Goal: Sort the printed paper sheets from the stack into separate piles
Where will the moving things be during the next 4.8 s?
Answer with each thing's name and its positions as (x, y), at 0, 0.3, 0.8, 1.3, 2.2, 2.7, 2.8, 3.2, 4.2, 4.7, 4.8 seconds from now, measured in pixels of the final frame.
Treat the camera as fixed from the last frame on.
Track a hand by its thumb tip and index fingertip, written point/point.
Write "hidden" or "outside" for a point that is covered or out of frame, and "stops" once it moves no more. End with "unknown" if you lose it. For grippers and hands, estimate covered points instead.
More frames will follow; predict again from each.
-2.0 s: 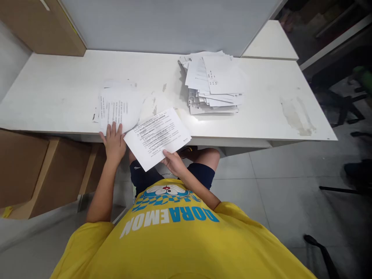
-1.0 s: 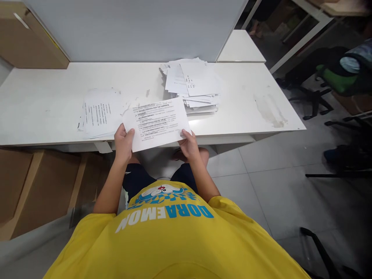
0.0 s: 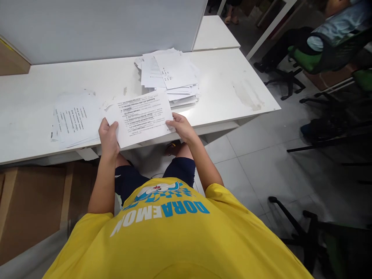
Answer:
densely printed paper sheets: (140, 118) (139, 120) (127, 120) (145, 138) (170, 135) (171, 134) (173, 134) (169, 133) (167, 134) (168, 134) (171, 131)
left hand: (118, 120)/(115, 116) (112, 121)/(111, 119) (99, 121)/(99, 118) (123, 140)/(122, 133) (144, 138)/(138, 126) (148, 132)/(148, 119) (148, 130)/(147, 119) (146, 127)/(147, 117) (147, 133)/(146, 118) stops
right hand: (165, 121)/(162, 117) (162, 123)/(159, 120) (152, 122)/(149, 120) (163, 140)/(161, 139) (186, 138)/(184, 135) (188, 137)/(187, 134) (188, 136)/(187, 134) (186, 135)/(184, 132) (182, 136)/(181, 135) (184, 137)/(183, 137) (189, 135)/(188, 135)

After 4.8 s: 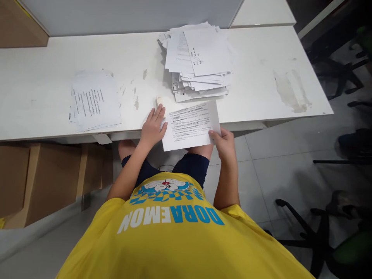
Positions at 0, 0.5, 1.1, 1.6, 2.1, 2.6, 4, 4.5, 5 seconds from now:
densely printed paper sheets: (191, 125) (222, 39) (205, 61) stops
paper sheets with short text lines: (95, 102) (95, 102) (100, 116) (107, 135) (112, 151) (120, 111) (139, 168) (158, 151) (188, 135)
cream stapler: (159, 105) (158, 112) stops
left hand: (167, 122)/(166, 108) (122, 139)/(115, 124) (104, 142)/(101, 130) (104, 161)/(114, 156) (86, 167)/(90, 155) (89, 118)/(98, 111) (95, 154)/(109, 141) (137, 147)/(141, 135) (157, 135)/(158, 127)
right hand: (211, 132)/(209, 132) (220, 72)/(223, 63) (145, 133)/(141, 126) (124, 139)/(122, 141) (136, 156)/(137, 156) (134, 117)/(136, 111) (152, 170)/(150, 161) (168, 164)/(165, 152) (183, 150)/(190, 138)

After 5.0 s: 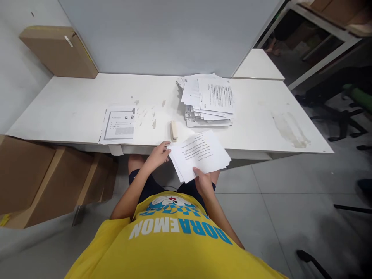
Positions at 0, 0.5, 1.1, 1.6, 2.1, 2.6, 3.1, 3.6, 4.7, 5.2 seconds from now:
paper sheets with short text lines: (198, 154) (202, 148) (201, 147) (200, 142) (210, 95) (209, 83) (212, 91) stops
bordered certificate sheets: (119, 125) (119, 125) (119, 125) (119, 125) (119, 125) (119, 125) (121, 131) (134, 141) (149, 148) (151, 136)
left hand: (171, 151)/(172, 144) (172, 141)/(173, 132) (173, 141)/(174, 130) (173, 139)/(175, 130) (175, 140)/(173, 129) (174, 140)/(174, 129) (133, 152)/(134, 141) (140, 159)/(146, 152) (121, 150)/(121, 149) (113, 129)/(113, 130)
right hand: (193, 167)/(200, 157) (192, 160)/(192, 155) (189, 160)/(191, 154) (193, 153)/(194, 145) (218, 114)/(214, 113) (229, 83)/(234, 72) (184, 180)/(178, 176) (169, 153)/(165, 154) (152, 146)/(153, 146) (157, 134)/(155, 135)

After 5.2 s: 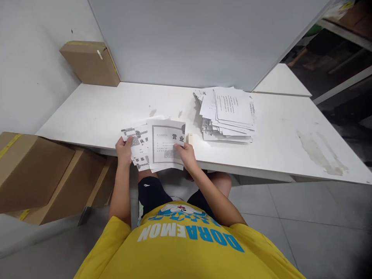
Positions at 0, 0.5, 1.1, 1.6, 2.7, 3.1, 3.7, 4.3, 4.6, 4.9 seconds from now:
bordered certificate sheets: (167, 144) (186, 159) (213, 182) (213, 171) (216, 167) (211, 168) (220, 158) (230, 106) (236, 108) (236, 108)
bordered certificate sheets with dark block: (137, 143) (141, 139) (143, 139) (143, 139) (143, 139) (143, 139) (143, 139) (143, 139) (141, 138) (147, 146)
left hand: (132, 136)/(131, 136) (150, 149)/(152, 144) (187, 169)/(188, 165) (185, 158)/(184, 152) (192, 153)/(200, 143) (192, 154)/(198, 144) (193, 153)/(199, 142) (189, 157)/(196, 145) (147, 156)/(145, 141) (135, 170)/(147, 160)
right hand: (174, 144)/(172, 144) (194, 163)/(195, 156) (218, 189)/(222, 180) (215, 180)/(220, 173) (219, 177)/(224, 170) (215, 176)/(219, 169) (234, 162)/(233, 156) (242, 105)/(251, 94) (210, 125)/(207, 113) (154, 185)/(151, 185)

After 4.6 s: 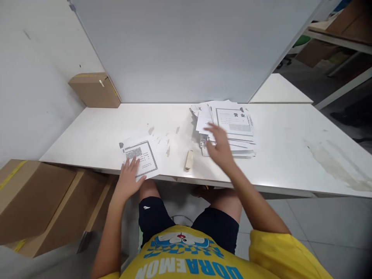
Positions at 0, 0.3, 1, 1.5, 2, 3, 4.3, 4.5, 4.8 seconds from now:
bordered certificate sheets with dark block: (140, 158) (146, 166) (155, 188) (156, 191) (164, 193) (215, 187) stops
left hand: (147, 175)/(144, 160) (135, 191)/(147, 180) (129, 191)/(138, 183) (139, 189)/(141, 179) (143, 188)/(140, 182) (126, 157)/(117, 150) (191, 179)/(188, 173) (189, 178)/(185, 170) (186, 176)/(182, 166)
right hand: (208, 142)/(204, 131) (154, 210)/(151, 210) (170, 190)/(171, 184) (176, 188)/(173, 183) (178, 188)/(176, 183) (219, 196)/(224, 187) (214, 199)/(214, 187) (210, 199)/(210, 189) (209, 201)/(208, 196)

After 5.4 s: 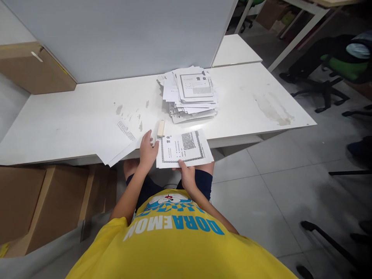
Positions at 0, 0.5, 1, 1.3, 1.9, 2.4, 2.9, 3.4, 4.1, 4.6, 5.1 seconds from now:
bordered certificate sheets with dark block: (183, 148) (183, 146) (199, 124) (189, 82) (189, 90) stops
white sheets with text along one edge: (115, 139) (115, 139) (115, 139) (115, 139) (123, 150) (135, 162) (133, 162) (134, 155) (120, 124) (118, 126) (118, 126)
blank white sheets with gray corner: hidden hidden hidden hidden hidden hidden (113, 169) (106, 168) (100, 181) (133, 168) (178, 154)
left hand: (157, 141)/(151, 128) (154, 148)/(164, 134) (158, 149)/(163, 134) (131, 158)/(124, 145) (122, 174)/(128, 166) (119, 178)/(118, 172) (117, 175)/(116, 173) (99, 172)/(97, 170) (89, 188)/(87, 186) (120, 169)/(121, 166) (153, 139)/(154, 134)
right hand: (179, 160)/(179, 157) (180, 158)/(180, 152) (201, 130)/(204, 127) (201, 87)/(201, 86) (154, 132)/(154, 136) (143, 162)/(146, 158) (147, 160)/(147, 156) (147, 152)/(147, 151) (131, 121)/(138, 117) (153, 159)/(147, 154) (179, 166)/(179, 162)

